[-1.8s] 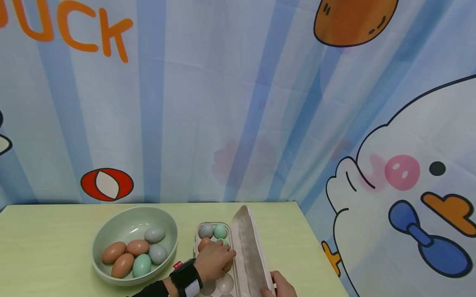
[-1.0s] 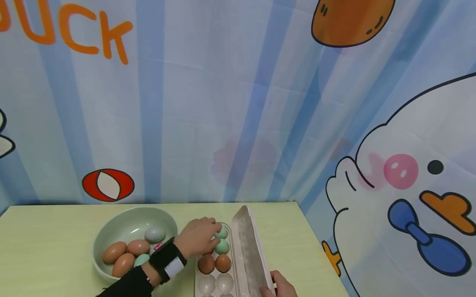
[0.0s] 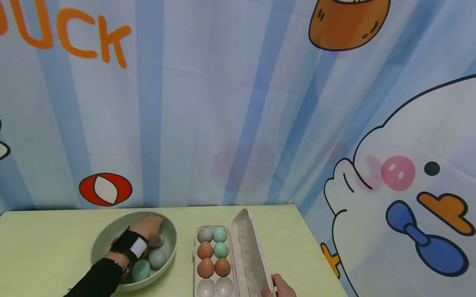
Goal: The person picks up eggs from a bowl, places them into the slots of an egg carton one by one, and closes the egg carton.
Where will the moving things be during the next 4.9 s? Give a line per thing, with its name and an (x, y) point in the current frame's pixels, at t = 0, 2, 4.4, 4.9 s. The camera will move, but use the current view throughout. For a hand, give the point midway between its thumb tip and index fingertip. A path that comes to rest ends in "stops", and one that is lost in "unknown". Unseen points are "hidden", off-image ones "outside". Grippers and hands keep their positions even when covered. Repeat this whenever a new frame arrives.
gray egg: (155, 241) (207, 267) stops
left hand: (165, 229) (215, 264) (154, 242) (154, 240)
right hand: (261, 276) (262, 271) (259, 260) (259, 255)

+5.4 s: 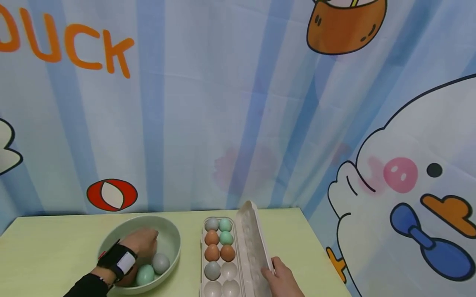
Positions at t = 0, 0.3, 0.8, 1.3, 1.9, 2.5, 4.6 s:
brown egg: hidden (170, 234) (212, 249) (233, 266) (230, 269) stops

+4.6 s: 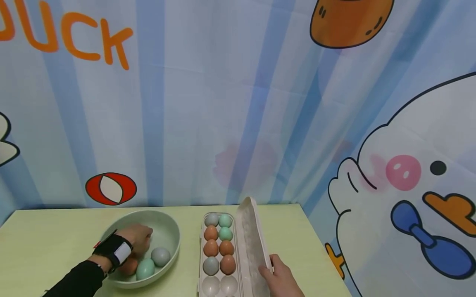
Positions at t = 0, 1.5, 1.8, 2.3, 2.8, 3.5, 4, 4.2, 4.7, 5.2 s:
brown egg: (128, 266) (128, 266) (128, 266) (128, 266) (128, 266) (130, 262) (137, 256) (141, 253) (152, 239) (180, 230)
left hand: (156, 235) (222, 277) (222, 277) (221, 274) (198, 247) (143, 243) (144, 245) (148, 243) (160, 232) (190, 229)

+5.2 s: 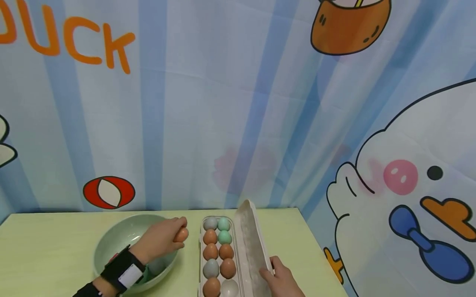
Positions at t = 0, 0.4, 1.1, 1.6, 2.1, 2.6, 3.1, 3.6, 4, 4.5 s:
brown egg: (180, 234) (217, 262) (235, 279) (234, 282) (232, 289) stops
gray egg: (156, 264) (156, 264) (156, 264) (156, 264) (156, 264) (156, 264) (156, 264) (156, 264) (159, 260) (164, 251)
left hand: (189, 233) (223, 258) (240, 273) (239, 277) (238, 278) (231, 265) (191, 239) (163, 252) (166, 253) (170, 248)

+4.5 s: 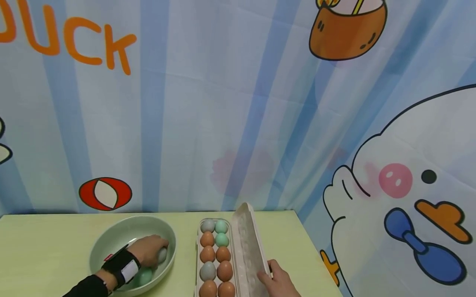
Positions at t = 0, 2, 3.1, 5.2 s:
mint green egg: (143, 276) (143, 276) (143, 276) (156, 260)
left hand: (168, 250) outside (217, 286) (159, 254)

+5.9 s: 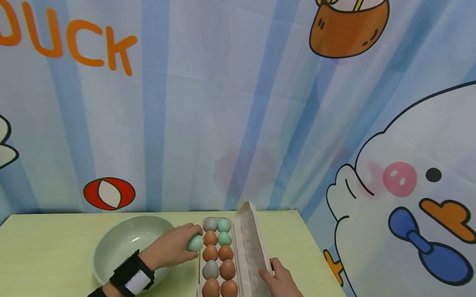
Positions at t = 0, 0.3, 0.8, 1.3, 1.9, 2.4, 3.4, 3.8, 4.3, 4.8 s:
egg carton: (237, 258) (236, 258) (236, 258) (236, 258) (236, 258) (236, 258) (225, 256) (219, 257) (217, 259) hidden
mint green egg: (195, 243) (217, 261) (235, 295) hidden hidden hidden hidden hidden hidden hidden
left hand: (204, 239) (227, 255) (244, 288) outside outside (241, 296) (206, 256) (201, 243) (205, 248) unknown
right hand: (260, 258) (260, 258) (260, 257) (259, 257) (259, 257) (259, 257) (243, 248) (227, 263) (225, 266) unknown

